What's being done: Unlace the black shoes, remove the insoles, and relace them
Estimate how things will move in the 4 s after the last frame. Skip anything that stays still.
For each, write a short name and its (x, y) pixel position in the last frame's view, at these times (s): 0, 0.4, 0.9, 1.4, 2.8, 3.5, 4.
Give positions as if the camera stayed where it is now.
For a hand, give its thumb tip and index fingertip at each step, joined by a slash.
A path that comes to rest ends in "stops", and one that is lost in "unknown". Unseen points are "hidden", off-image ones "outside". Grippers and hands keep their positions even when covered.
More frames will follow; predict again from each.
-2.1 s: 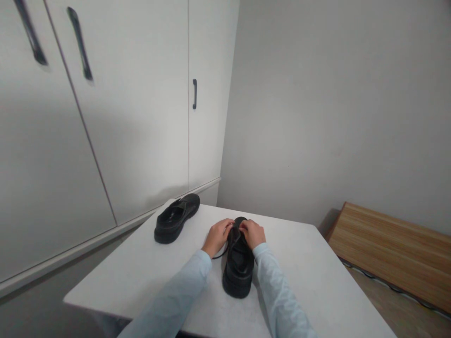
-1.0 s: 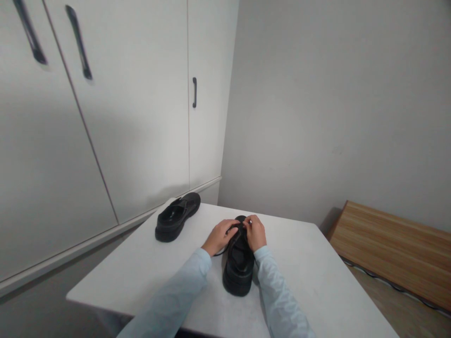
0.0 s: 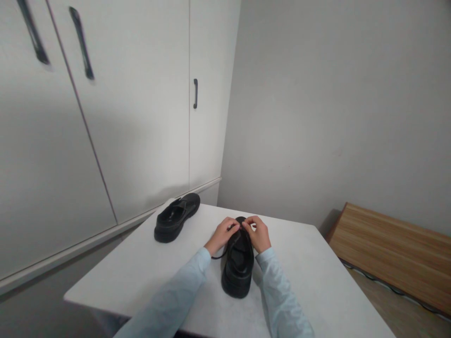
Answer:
black shoelace: (227, 246) (228, 244) (216, 238) (215, 238) (228, 246) (227, 236) (236, 232)
left hand: (239, 226)/(240, 228) (241, 219)/(242, 224) (251, 224)/(253, 228) (252, 229)/(252, 234) (248, 225)/(250, 225) (223, 233)/(225, 232) (218, 233)/(223, 231)
right hand: (245, 222)/(245, 225) (250, 229)/(252, 226) (258, 231)/(258, 226) (260, 233)/(259, 227) (255, 231)/(257, 238) (262, 222)/(263, 230) (274, 214)/(273, 222)

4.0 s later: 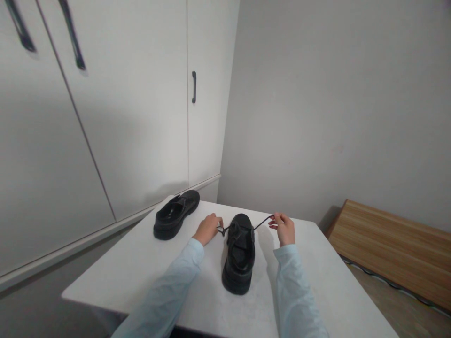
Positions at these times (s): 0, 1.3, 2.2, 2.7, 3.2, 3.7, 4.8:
black shoelace: (236, 229) (253, 229) (251, 230) (245, 226) (237, 220) (231, 219) (222, 249)
left hand: (218, 230)/(223, 228) (228, 228)/(225, 233) (211, 201)/(215, 200) (236, 222)/(239, 220) (232, 216)/(232, 215) (214, 204)/(213, 202) (240, 224)/(240, 223)
right hand: (274, 211)/(273, 219) (306, 213)/(301, 219) (337, 226)/(331, 230) (256, 217)/(253, 221) (254, 215)/(250, 220) (251, 216)/(249, 221) (245, 219)/(242, 224)

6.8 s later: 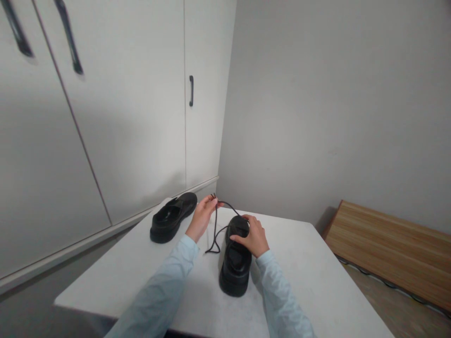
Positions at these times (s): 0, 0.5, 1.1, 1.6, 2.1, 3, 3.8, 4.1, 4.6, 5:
black shoelace: (218, 223) (225, 211) (235, 206) (241, 203) (241, 199) (249, 189) (255, 180) (255, 180) (239, 190) (225, 214)
left hand: (218, 201)/(218, 200) (230, 184)/(229, 186) (240, 177)/(236, 180) (241, 180)/(237, 182) (239, 171)/(236, 173) (247, 147)/(246, 148) (267, 138)/(266, 143) (265, 138)/(264, 141) (239, 151)/(238, 151) (227, 190)/(225, 189)
right hand: (232, 237)/(241, 218) (241, 224)/(241, 225) (257, 215)/(253, 219) (264, 215)/(259, 216) (263, 217)/(258, 216) (233, 236)/(244, 214) (232, 236)/(248, 216) (233, 236)/(247, 216) (249, 221)/(254, 214) (248, 224)/(249, 222)

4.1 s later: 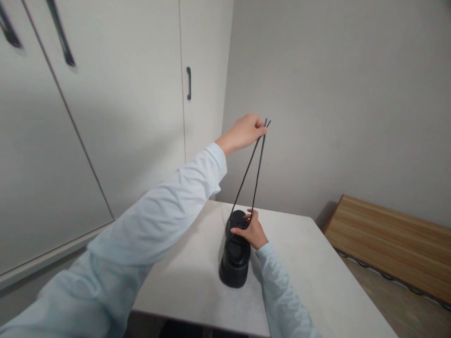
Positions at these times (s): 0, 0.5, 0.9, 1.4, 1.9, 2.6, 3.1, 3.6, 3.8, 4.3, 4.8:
black shoelace: (254, 175) (238, 185) (225, 209) (223, 229) (219, 230) (219, 233) (219, 233) (220, 233) (220, 231) (221, 228) (223, 222)
left hand: (264, 131)/(263, 135) (238, 145)/(237, 145) (227, 185)/(225, 184) (224, 211)/(222, 211) (225, 216)/(226, 216) (228, 223)/(230, 222) (230, 220)/(231, 222) (228, 223)/(231, 223) (222, 221)/(227, 221) (214, 212)/(213, 215) (219, 212)/(220, 209)
right hand: (232, 230)/(247, 210) (249, 215)/(253, 209) (248, 218)/(249, 216) (239, 223)/(236, 225) (239, 226)/(235, 225) (236, 226)/(233, 223) (235, 226)/(234, 224) (237, 226)/(235, 227) (239, 224)/(236, 226) (244, 218)/(243, 222) (252, 213)/(251, 216)

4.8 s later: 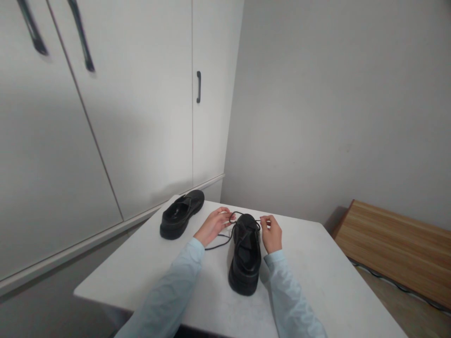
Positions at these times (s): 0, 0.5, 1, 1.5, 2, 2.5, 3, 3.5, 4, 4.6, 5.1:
black shoelace: (233, 226) (239, 224) (253, 224) (261, 225) (262, 227) (264, 226) (263, 228) (255, 231) (254, 232) (208, 236) (208, 235)
left hand: (229, 215)/(229, 213) (236, 219)/(234, 213) (243, 229)/(241, 217) (250, 241)/(248, 221) (250, 239)/(251, 226) (249, 239)/(252, 232) stops
right hand: (262, 218)/(261, 221) (273, 214)/(272, 217) (285, 213)/(285, 216) (300, 214)/(301, 217) (310, 214)/(309, 216) (317, 212)/(316, 210) (292, 219)/(293, 221) (263, 229)/(264, 234) (259, 232)/(260, 237) (257, 231)/(255, 228) (255, 232)/(251, 229)

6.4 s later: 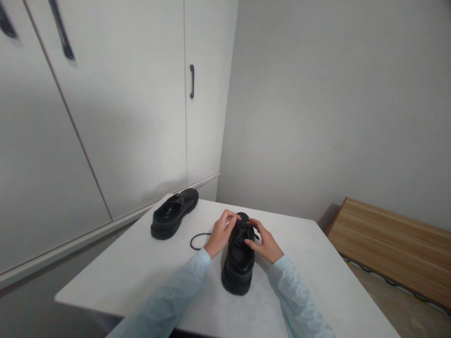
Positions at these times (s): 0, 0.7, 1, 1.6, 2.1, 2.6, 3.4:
black shoelace: (237, 230) (225, 230) (225, 230) (224, 230) (225, 228) (225, 235) (223, 238)
left hand: (236, 218)/(238, 220) (218, 204)/(218, 208) (220, 206)/(220, 208) (210, 201)/(210, 203) (213, 203)/(214, 203) (234, 229)/(236, 227) (238, 231)/(236, 233)
right hand: (246, 241)/(248, 220) (247, 241)/(248, 220) (247, 240)/(248, 220) (247, 240)/(248, 221) (248, 240)/(249, 221) (247, 239)/(246, 231) (242, 237)/(237, 233)

